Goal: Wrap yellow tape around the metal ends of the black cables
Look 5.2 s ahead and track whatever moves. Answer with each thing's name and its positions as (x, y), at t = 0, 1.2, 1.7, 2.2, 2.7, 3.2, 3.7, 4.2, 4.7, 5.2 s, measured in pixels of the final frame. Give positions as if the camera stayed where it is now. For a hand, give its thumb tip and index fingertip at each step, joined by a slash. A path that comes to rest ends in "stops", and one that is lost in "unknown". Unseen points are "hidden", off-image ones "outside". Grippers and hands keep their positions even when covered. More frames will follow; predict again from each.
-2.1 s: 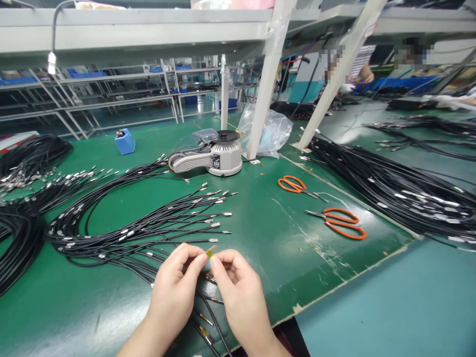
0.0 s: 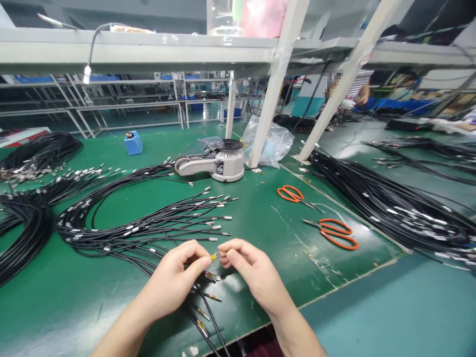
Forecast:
left hand: (211, 256)/(208, 268) (203, 242)/(206, 242) unknown
right hand: (224, 249)/(217, 251) (253, 209)/(252, 215) (246, 142)/(245, 146) (246, 146)/(243, 149) (224, 265)/(219, 252) stops

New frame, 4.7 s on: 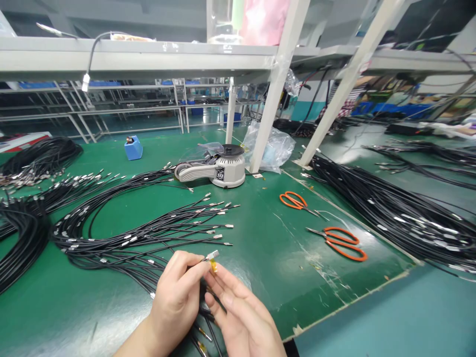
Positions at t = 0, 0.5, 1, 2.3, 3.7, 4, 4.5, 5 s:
left hand: (196, 267)/(214, 266) (195, 268)/(216, 259) (195, 267)/(214, 260) (200, 269)/(215, 259) (205, 260)/(204, 276) (205, 261)/(204, 274) (205, 259)/(201, 275) (205, 265)/(209, 270)
right hand: (227, 289)/(218, 265) (225, 285)/(218, 263) (225, 285)/(217, 263) (211, 252)/(208, 264) (209, 264)/(206, 271) (207, 264)/(205, 271) (206, 262)/(204, 270) (211, 265)/(210, 272)

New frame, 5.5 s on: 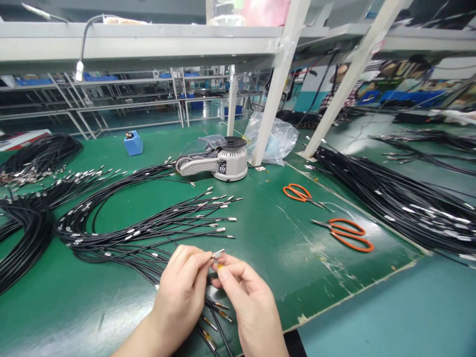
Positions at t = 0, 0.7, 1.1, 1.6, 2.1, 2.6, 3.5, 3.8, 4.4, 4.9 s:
black cable with metal end: (218, 254) (218, 255) (218, 254) (218, 254) (214, 250) (216, 252) (212, 250) (211, 250) (209, 250) (204, 267)
piece of yellow tape: (219, 265) (218, 262) (216, 258) (218, 259) (213, 256) (215, 257) (209, 254) (208, 254) (206, 254) (200, 269)
left hand: (207, 261)/(217, 259) (202, 265)/(220, 267) (201, 265)/(221, 260) (203, 266)/(222, 257) (201, 257)/(209, 253) (203, 259)/(211, 256) (207, 252)/(204, 268) (207, 251)/(204, 267) (207, 251)/(202, 269) (203, 265)/(196, 287)
right hand: (220, 267)/(217, 279) (217, 264)/(212, 269) (215, 262)/(211, 266) (217, 264)/(211, 268) (222, 267)/(215, 254) (214, 259)/(211, 266) (210, 257)/(208, 263) (210, 257)/(207, 264) (208, 256)/(206, 264) (204, 266)/(202, 263)

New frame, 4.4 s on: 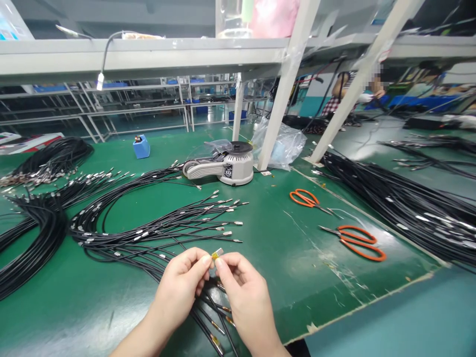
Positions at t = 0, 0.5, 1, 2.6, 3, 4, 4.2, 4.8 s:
black cable with metal end: (218, 253) (213, 269) (229, 270) hidden hidden hidden hidden hidden
piece of yellow tape: (215, 257) (210, 272) (226, 271) hidden hidden hidden hidden hidden
piece of yellow tape: hidden hidden hidden hidden hidden (237, 262) (247, 240) (240, 233)
left hand: (216, 254)/(210, 272) (213, 267)/(205, 289) (222, 271)/(227, 279) unknown
right hand: (217, 259)/(214, 267) (213, 269)/(211, 266) (233, 265)/(232, 274) (260, 142)/(259, 145) unknown

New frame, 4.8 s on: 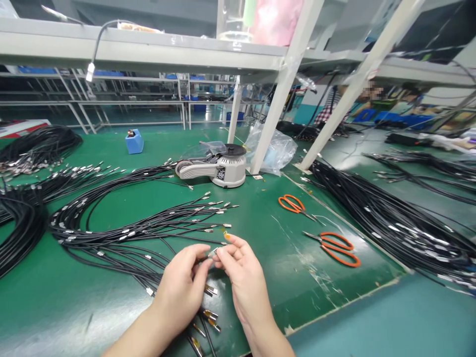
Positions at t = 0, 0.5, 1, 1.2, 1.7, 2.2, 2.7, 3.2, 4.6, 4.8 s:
piece of yellow tape: (227, 236) (216, 260) (214, 261) (213, 261) (212, 259) (212, 259) (211, 261) (211, 260) (210, 257) (208, 257)
left hand: (208, 257)/(214, 254) (202, 259)/(214, 256) (200, 262)/(215, 264) (200, 260)/(216, 260) (198, 260)/(214, 260) (198, 261)/(214, 258) (197, 263)/(213, 255) (197, 262)/(214, 254) (204, 254)/(207, 264) (205, 253)/(204, 267)
right hand: (218, 245)/(226, 236) (224, 296)/(219, 270) (221, 293)/(215, 267) (222, 291)/(215, 265) (222, 292)/(216, 265) (221, 292)/(216, 264) (220, 290)/(215, 263) (221, 289)/(215, 263) (212, 259)/(209, 265) (212, 259)/(207, 264)

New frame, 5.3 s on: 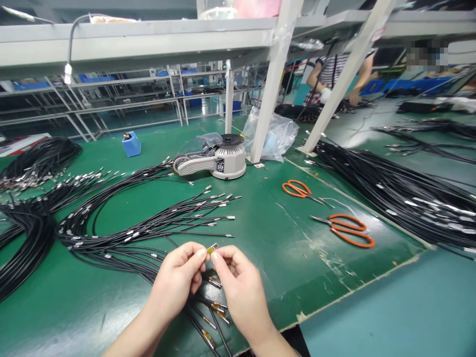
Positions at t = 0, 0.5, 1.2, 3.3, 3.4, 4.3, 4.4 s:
black cable with metal end: (213, 247) (205, 271) (226, 264) hidden hidden hidden hidden
piece of yellow tape: (210, 251) (201, 274) (222, 264) hidden hidden hidden hidden
piece of yellow tape: hidden hidden hidden (242, 135) (242, 141) (238, 240) (238, 239)
left hand: (212, 248)/(206, 263) (201, 270)/(197, 285) (216, 265)/(223, 263) unknown
right hand: (213, 252)/(211, 258) (206, 269)/(200, 262) (230, 260)/(230, 261) (257, 110)/(256, 109) (258, 120)/(252, 125) (238, 248)/(235, 240) (241, 250)/(236, 241)

